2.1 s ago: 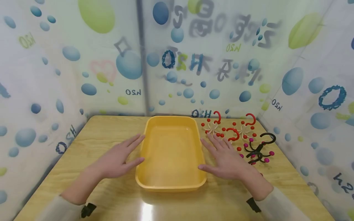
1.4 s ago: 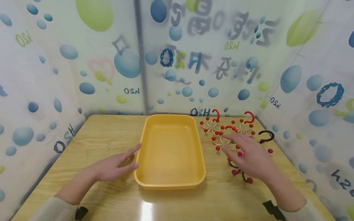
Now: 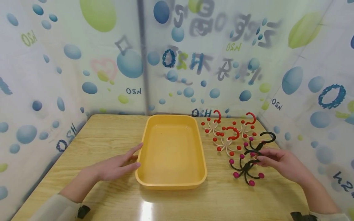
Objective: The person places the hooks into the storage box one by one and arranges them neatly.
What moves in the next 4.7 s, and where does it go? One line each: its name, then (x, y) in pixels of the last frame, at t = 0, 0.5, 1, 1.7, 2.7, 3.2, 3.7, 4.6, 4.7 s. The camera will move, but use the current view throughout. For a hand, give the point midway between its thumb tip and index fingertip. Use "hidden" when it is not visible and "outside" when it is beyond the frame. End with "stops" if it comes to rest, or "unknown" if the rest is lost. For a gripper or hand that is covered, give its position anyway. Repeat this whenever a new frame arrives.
black hook with pink ball tips: (247, 166) (241, 162) (226, 149) (195, 133) (173, 127) (165, 128) (162, 127) stops
right hand: (255, 157) (251, 152) (234, 138) (199, 119) (174, 115) (166, 117) (163, 116) stops

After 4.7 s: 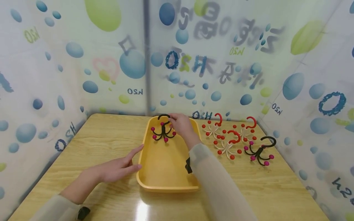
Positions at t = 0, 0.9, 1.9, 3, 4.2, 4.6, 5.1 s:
red and white hook: (228, 145) (228, 145) (228, 145) (232, 147) (232, 147) (228, 151) (216, 144)
right hand: (165, 117) (181, 114) (240, 131) (235, 134) (237, 135) (235, 137) (225, 130)

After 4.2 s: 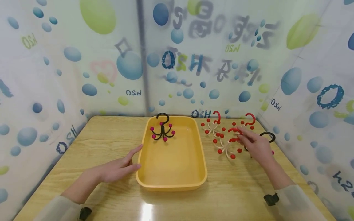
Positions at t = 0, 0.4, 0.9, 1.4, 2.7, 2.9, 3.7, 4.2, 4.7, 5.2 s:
red and white hook: (228, 144) (224, 148) (211, 141) (193, 134) (181, 129) stops
right hand: (235, 133) (233, 135) (221, 128) (200, 118) (182, 117) (182, 118) (182, 119) (182, 119) (188, 116) (218, 123)

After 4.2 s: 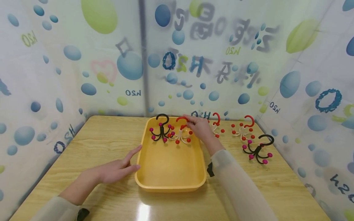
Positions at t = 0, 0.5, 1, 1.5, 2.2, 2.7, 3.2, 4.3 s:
black hook with pink ball tips: (258, 150) (258, 150) (258, 150) (258, 150) (261, 150) (261, 151) (260, 151) (236, 147)
right hand: (182, 120) (188, 117) (218, 124) (265, 126) (267, 137) (268, 137) (267, 138) (241, 130)

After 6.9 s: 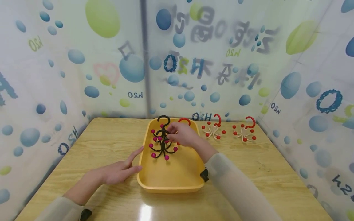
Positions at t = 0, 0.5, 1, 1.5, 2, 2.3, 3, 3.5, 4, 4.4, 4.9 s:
right hand: (164, 135) (161, 133) (162, 133) (165, 132) (188, 137) (206, 142) (241, 141) (253, 122) (250, 120) (251, 120) (252, 125)

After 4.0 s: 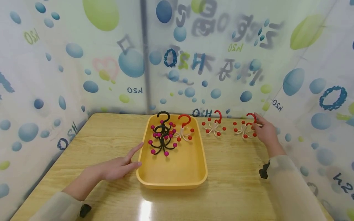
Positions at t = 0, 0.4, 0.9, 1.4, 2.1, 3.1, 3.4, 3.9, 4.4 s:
red and white hook: (246, 127) (247, 128) (246, 134) (241, 141) (210, 139) (182, 144) stops
right hand: (251, 118) (252, 118) (253, 122) (249, 128) (218, 126) (182, 130) (183, 133) (188, 131) (189, 132)

